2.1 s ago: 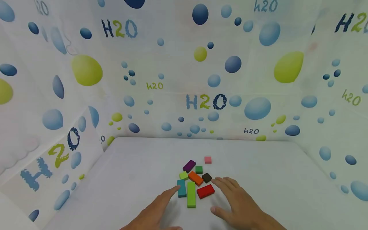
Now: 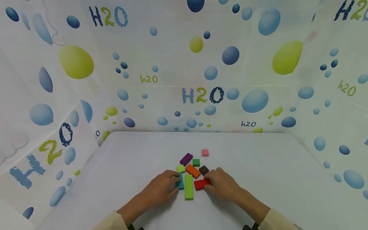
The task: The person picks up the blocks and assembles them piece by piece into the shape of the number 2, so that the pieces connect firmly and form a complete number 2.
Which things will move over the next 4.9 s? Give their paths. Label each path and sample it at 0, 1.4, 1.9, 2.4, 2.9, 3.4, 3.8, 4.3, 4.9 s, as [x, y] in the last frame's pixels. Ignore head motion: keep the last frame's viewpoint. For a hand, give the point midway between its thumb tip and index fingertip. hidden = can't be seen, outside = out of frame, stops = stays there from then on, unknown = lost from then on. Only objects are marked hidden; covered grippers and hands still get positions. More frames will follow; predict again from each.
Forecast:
red rectangular block: [203, 184] [204, 185] [204, 193] [204, 204] [206, 212] [208, 218] stops
right hand: [200, 184] [201, 188] [202, 196] [203, 208] [205, 215] [207, 221] [207, 222] [205, 222] [197, 211]

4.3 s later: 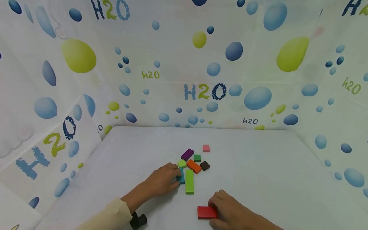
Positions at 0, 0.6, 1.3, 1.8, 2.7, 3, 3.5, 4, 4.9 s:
long lime green block: [190, 181] [190, 181] [190, 181] [189, 180] [188, 180] [189, 180] [191, 179] [196, 183] [194, 189]
right hand: [204, 216] [196, 206] [187, 193] [184, 188] [185, 188] [185, 188] [189, 186] [195, 190] [191, 192]

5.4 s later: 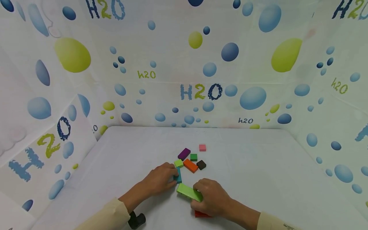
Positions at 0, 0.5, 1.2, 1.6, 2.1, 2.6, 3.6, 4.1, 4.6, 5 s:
long lime green block: [190, 192] [187, 197] [182, 205] [182, 207] [182, 209] stops
right hand: [188, 196] [185, 199] [181, 207] [181, 209] [181, 210] [182, 211] [182, 211] [182, 212] [179, 207] [176, 195]

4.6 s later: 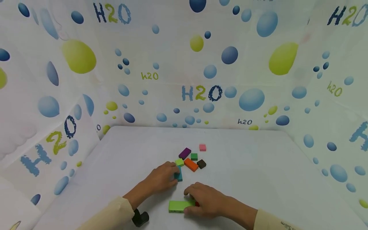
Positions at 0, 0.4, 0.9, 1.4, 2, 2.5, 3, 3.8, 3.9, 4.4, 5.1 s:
teal rectangular block: [179, 174] [179, 174] [179, 174] [179, 174] [178, 177] [175, 178] [175, 178] [176, 178] [177, 179] [178, 185] [179, 191]
left hand: [174, 178] [174, 178] [171, 175] [168, 178] [165, 180] [163, 181] [163, 181] [163, 182] [163, 183] [164, 184] [165, 190]
right hand: [180, 203] [177, 192] [175, 180] [175, 173] [171, 176] [172, 175] [173, 176] [175, 178] [175, 179] [175, 185] [176, 191]

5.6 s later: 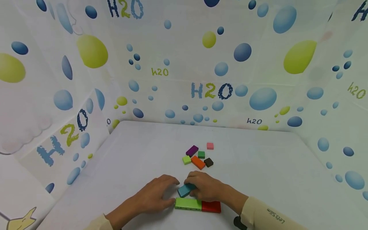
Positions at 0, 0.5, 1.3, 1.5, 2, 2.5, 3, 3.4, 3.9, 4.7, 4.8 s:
orange rectangular block: [198, 162] [198, 162] [198, 162] [198, 162] [198, 162] [199, 161] [198, 161] [198, 161] [198, 162] [197, 169] [198, 170]
left hand: [173, 192] [176, 193] [180, 196] [183, 199] [185, 201] stops
right hand: [182, 190] [182, 189] [186, 178] [190, 170] [199, 161] [195, 163] [194, 164] [194, 165] [195, 164] [195, 170] [195, 171]

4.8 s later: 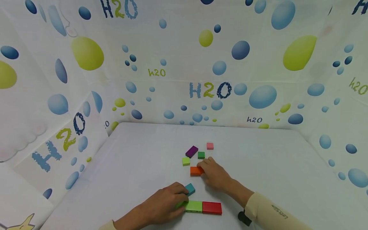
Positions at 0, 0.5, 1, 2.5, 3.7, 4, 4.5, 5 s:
orange rectangular block: [197, 171] [197, 175] [198, 180] stops
right hand: [195, 172] [196, 174] [197, 179] [196, 181] [205, 164] stops

